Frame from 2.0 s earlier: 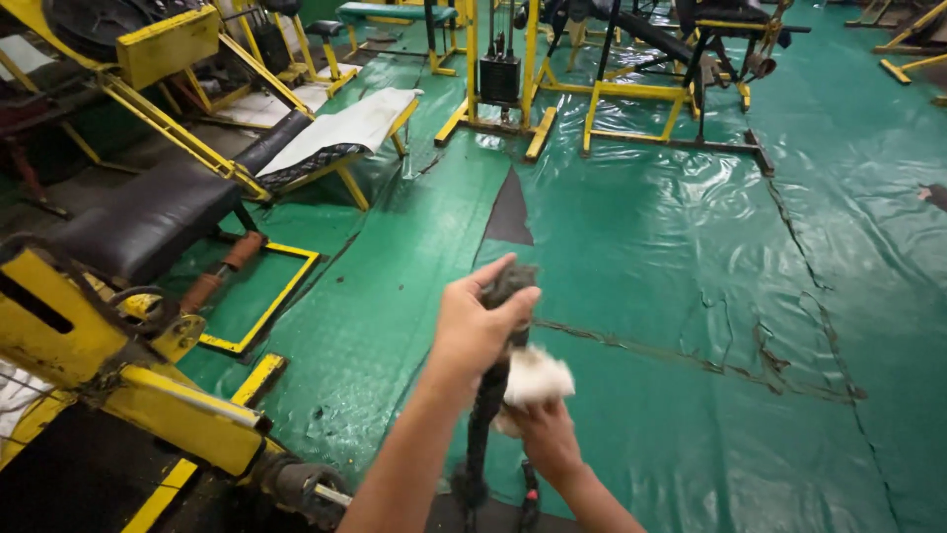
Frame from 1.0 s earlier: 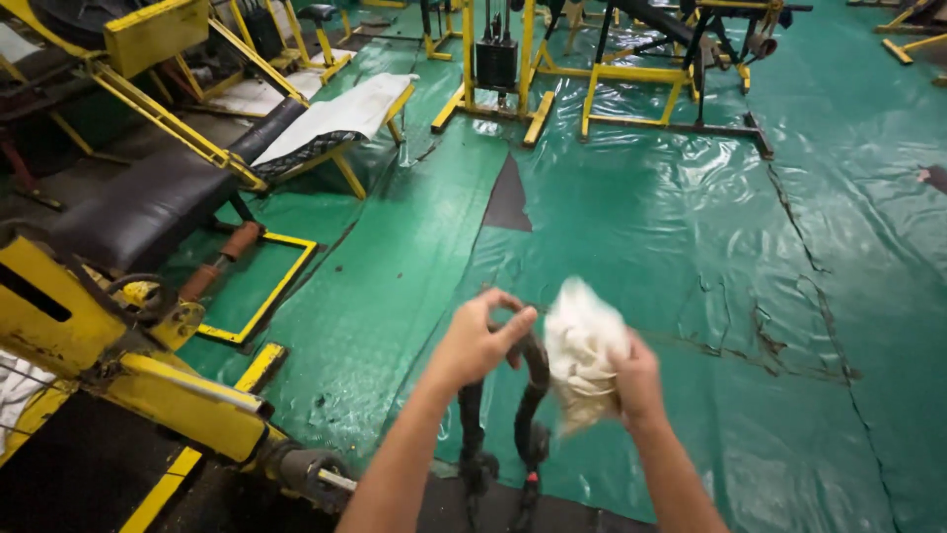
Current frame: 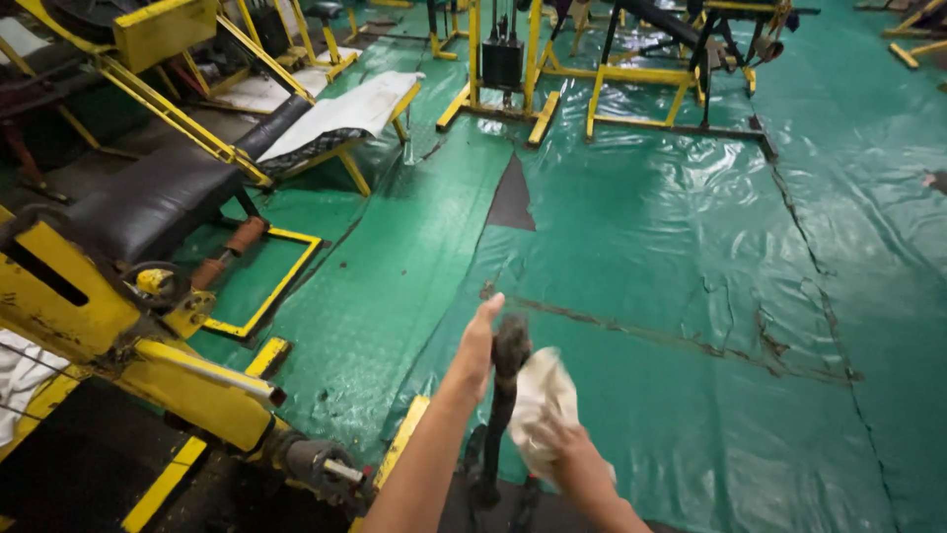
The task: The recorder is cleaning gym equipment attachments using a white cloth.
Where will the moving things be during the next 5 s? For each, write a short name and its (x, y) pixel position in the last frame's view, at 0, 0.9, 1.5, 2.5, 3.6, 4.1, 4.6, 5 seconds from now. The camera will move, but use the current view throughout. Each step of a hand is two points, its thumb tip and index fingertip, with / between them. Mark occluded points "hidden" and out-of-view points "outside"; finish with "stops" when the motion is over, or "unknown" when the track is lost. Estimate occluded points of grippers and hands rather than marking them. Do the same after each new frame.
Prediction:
white cloth: (542, 403) (535, 333) (535, 368) (572, 368) (541, 448) (528, 426) (538, 308) (562, 412)
black tricep rope with knob ends: (503, 392) (523, 444) (514, 395) (523, 399) (475, 333) (465, 322) (464, 305) (477, 329)
left hand: (499, 300)/(521, 318) (521, 326)/(533, 295) (519, 359)/(510, 349) (517, 442)/(521, 428) (497, 354)/(507, 329) (473, 328)/(490, 299) (496, 334)/(501, 309) (494, 335)/(497, 304)
right hand: (554, 455)/(549, 432) (527, 358)/(562, 301) (537, 369)/(544, 327) (618, 336)/(594, 312) (563, 428)/(558, 404) (535, 461)/(523, 421) (547, 385)/(567, 331) (593, 407)/(584, 375)

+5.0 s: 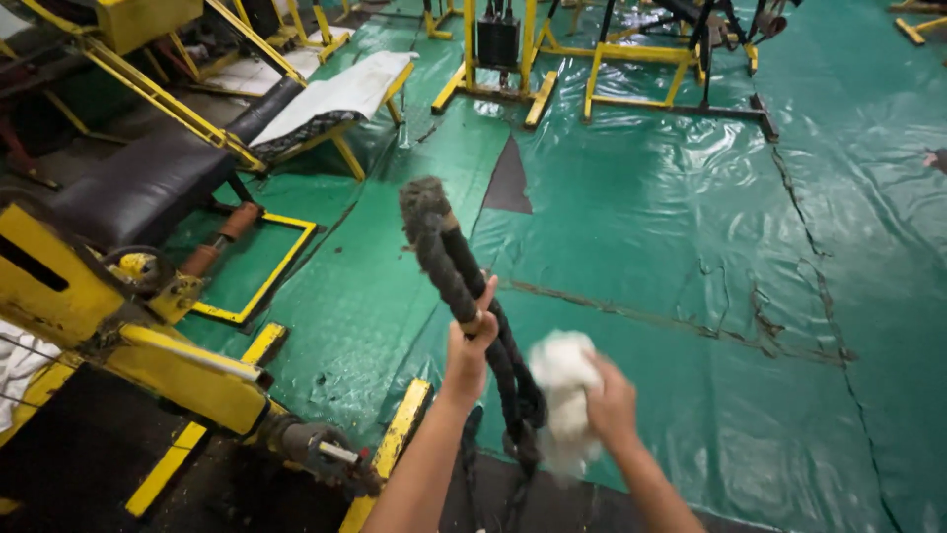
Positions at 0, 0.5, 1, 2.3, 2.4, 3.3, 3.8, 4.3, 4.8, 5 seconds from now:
white cloth: (562, 392) (554, 381) (552, 321) (591, 317) (538, 314) (535, 377) (546, 374) (541, 336) (557, 372) (558, 357)
black tricep rope with knob ends: (476, 311) (481, 320) (518, 324) (462, 330) (441, 299) (471, 305) (480, 321) (490, 311) (460, 303) (455, 297)
left hand: (493, 316)/(495, 285) (494, 326)/(511, 320) (532, 355)/(528, 353) (469, 314)/(481, 308) (476, 314)/(485, 303) (507, 322)/(517, 302) (491, 318)/(501, 299) (524, 337)/(524, 321) (484, 322)/(494, 313) (466, 303)/(481, 296)
right hand: (593, 387)/(584, 355) (581, 382)/(570, 353) (543, 336)/(550, 304) (593, 324)/(618, 295) (534, 372)/(564, 328) (561, 329)/(574, 317) (544, 397)/(558, 363) (551, 376)/(590, 314) (555, 406)/(567, 361) (531, 419)/(575, 353)

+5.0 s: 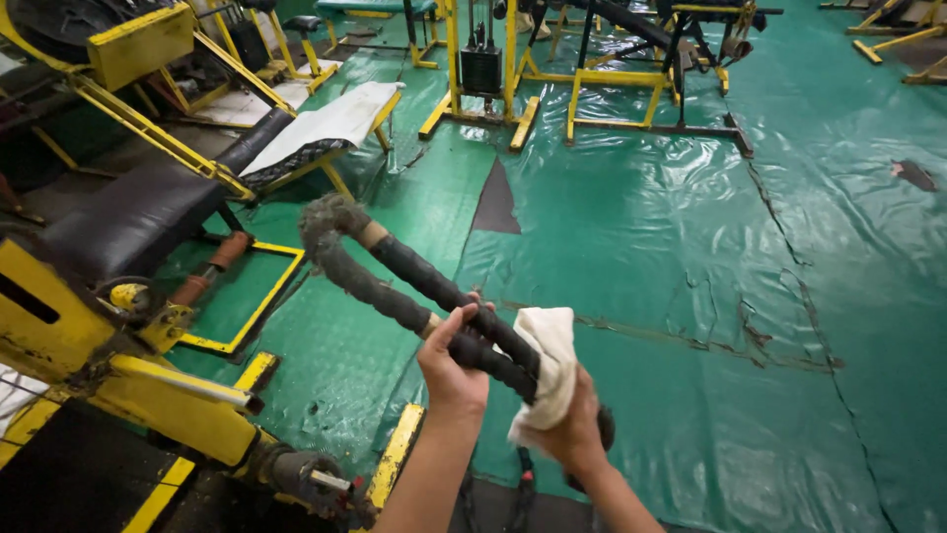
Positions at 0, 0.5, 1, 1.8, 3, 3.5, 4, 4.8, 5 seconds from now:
white cloth: (547, 367) (542, 346) (525, 371) (489, 352) (555, 366) (475, 336) (361, 336) (303, 386) (346, 370)
black tricep rope with knob ends: (444, 311) (434, 314) (440, 358) (392, 315) (460, 270) (319, 296) (254, 342) (293, 403) (273, 414)
left hand: (454, 316)/(469, 309) (497, 355)/(454, 347) (468, 336)/(468, 345) (463, 347)/(426, 299) (460, 381)/(453, 361) (273, 485)/(235, 471) (200, 492)/(167, 486) (268, 446)/(245, 438) (273, 452)/(244, 457)
right hand: (523, 431)/(564, 363) (536, 385)/(570, 344) (551, 407)/(551, 370) (498, 409)/(497, 359) (545, 389)/(558, 348) (474, 353)/(479, 322) (363, 355)/(359, 324) (306, 403)/(305, 373) (347, 384)/(352, 363)

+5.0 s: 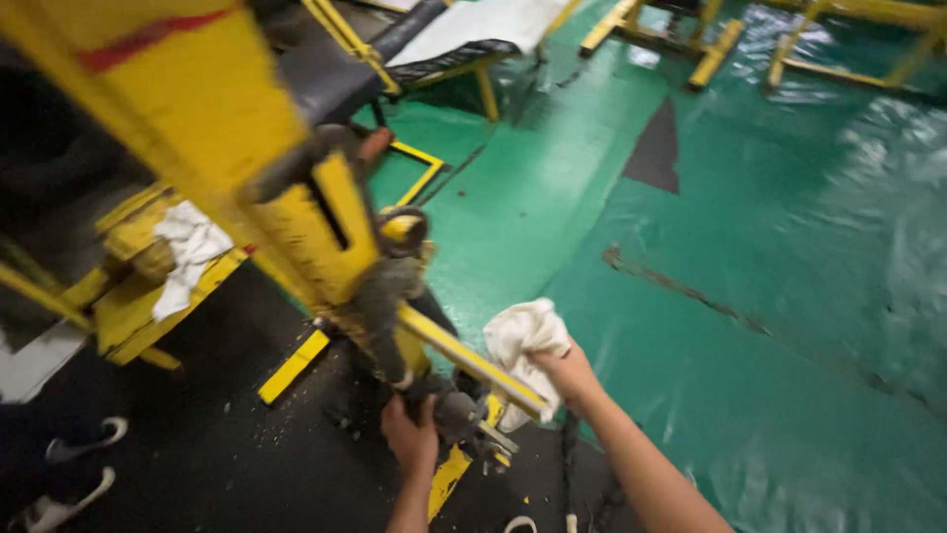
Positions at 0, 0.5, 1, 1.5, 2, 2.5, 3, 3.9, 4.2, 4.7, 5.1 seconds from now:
white cloth: (525, 343) (673, 416) (690, 458) outside outside outside outside (791, 328) (796, 337) (816, 313) (808, 280)
black tricep rope with knob ends: (402, 333) outside stops
frayed brown rope with black taped ends: (570, 474) (570, 474) (570, 474) (570, 474) (576, 474) (621, 459) (718, 429) (828, 268) (789, 259) (815, 249) (826, 252)
left hand: (430, 396)/(402, 390) (438, 426)/(409, 468) (716, 490)/(703, 452) (564, 521)/(563, 515) outside/(580, 532) (623, 466)/(620, 464) (694, 396)/(724, 413) (866, 265)/(811, 229) (844, 236)/(818, 225) (855, 230)/(842, 233) (845, 219)/(835, 217)
right hand: (525, 360)/(530, 337) (740, 399)/(685, 382) (700, 499)/(691, 482) outside outside/(637, 530) outside outside/(847, 532) (762, 370)/(775, 349) (805, 342)/(798, 342) (829, 311)/(824, 300) (811, 314)/(825, 288)

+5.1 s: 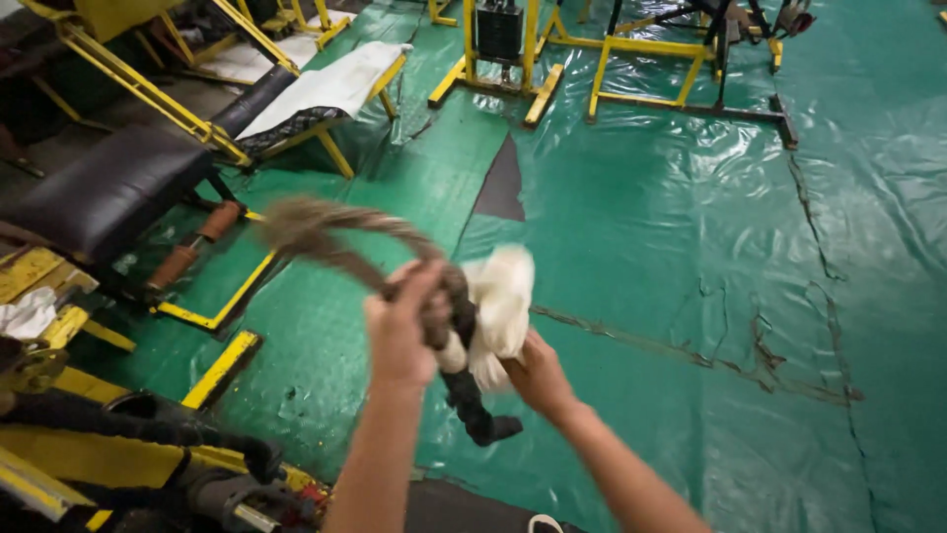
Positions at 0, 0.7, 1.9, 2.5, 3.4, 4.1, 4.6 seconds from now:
white cloth: (499, 314) (478, 344) (488, 341) (459, 359) (519, 370) (432, 300) (438, 293)
frayed brown rope with black taped ends: (429, 303) (326, 288) (392, 304) (377, 291) (324, 289) (391, 331) (402, 340)
left hand: (430, 269)/(436, 265) (245, 263)/(356, 277) (291, 258)/(385, 246) (327, 263)/(359, 249) (231, 233)/(363, 250) (364, 288)/(408, 304) (381, 305)/(417, 314)
right hand: (507, 347)/(515, 318) (489, 344)/(485, 324) (503, 325)/(507, 298) (498, 392)/(466, 378) (513, 350)/(515, 341) (461, 324)/(444, 301) (475, 320)/(458, 301)

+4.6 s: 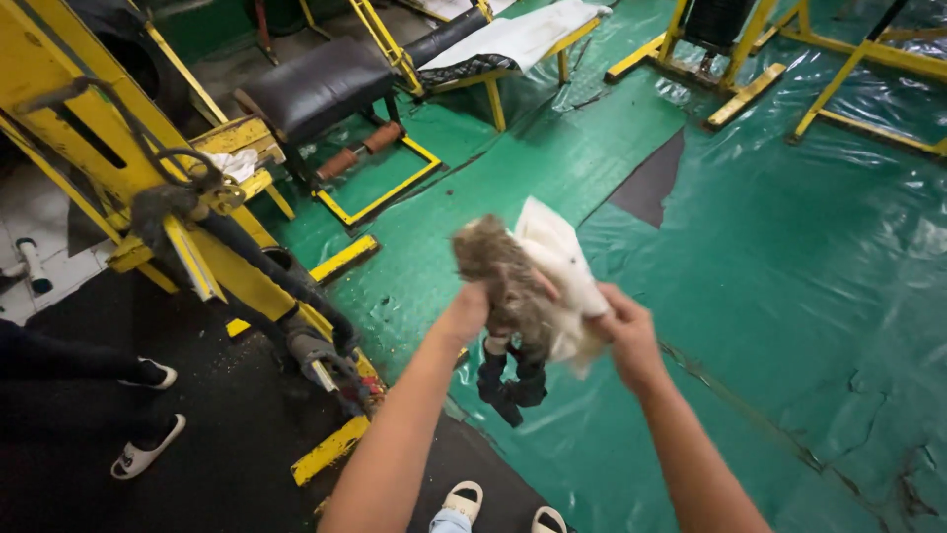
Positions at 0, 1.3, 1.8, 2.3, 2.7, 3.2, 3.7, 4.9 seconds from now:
white cloth: (562, 278) (449, 413) (332, 360) (326, 380) (285, 403) (249, 402) (200, 381) (324, 503)
frayed brown rope with black taped ends: (509, 308) (357, 344) (243, 320) (227, 308) (172, 296) (192, 281) (155, 271) (189, 244)
left hand: (504, 270)/(534, 292) (394, 390)/(380, 349) (280, 358)/(273, 335) (276, 358)/(273, 339) (219, 363)/(216, 341) (178, 350)/(165, 318) (166, 325)/(154, 297) (224, 335)/(168, 291)
right hand: (588, 321)/(579, 295) (425, 358)/(423, 326) (324, 324)/(311, 289) (321, 339)/(313, 298) (286, 347)/(289, 307) (258, 344)/(270, 303) (217, 335)/(233, 298) (346, 467)/(376, 456)

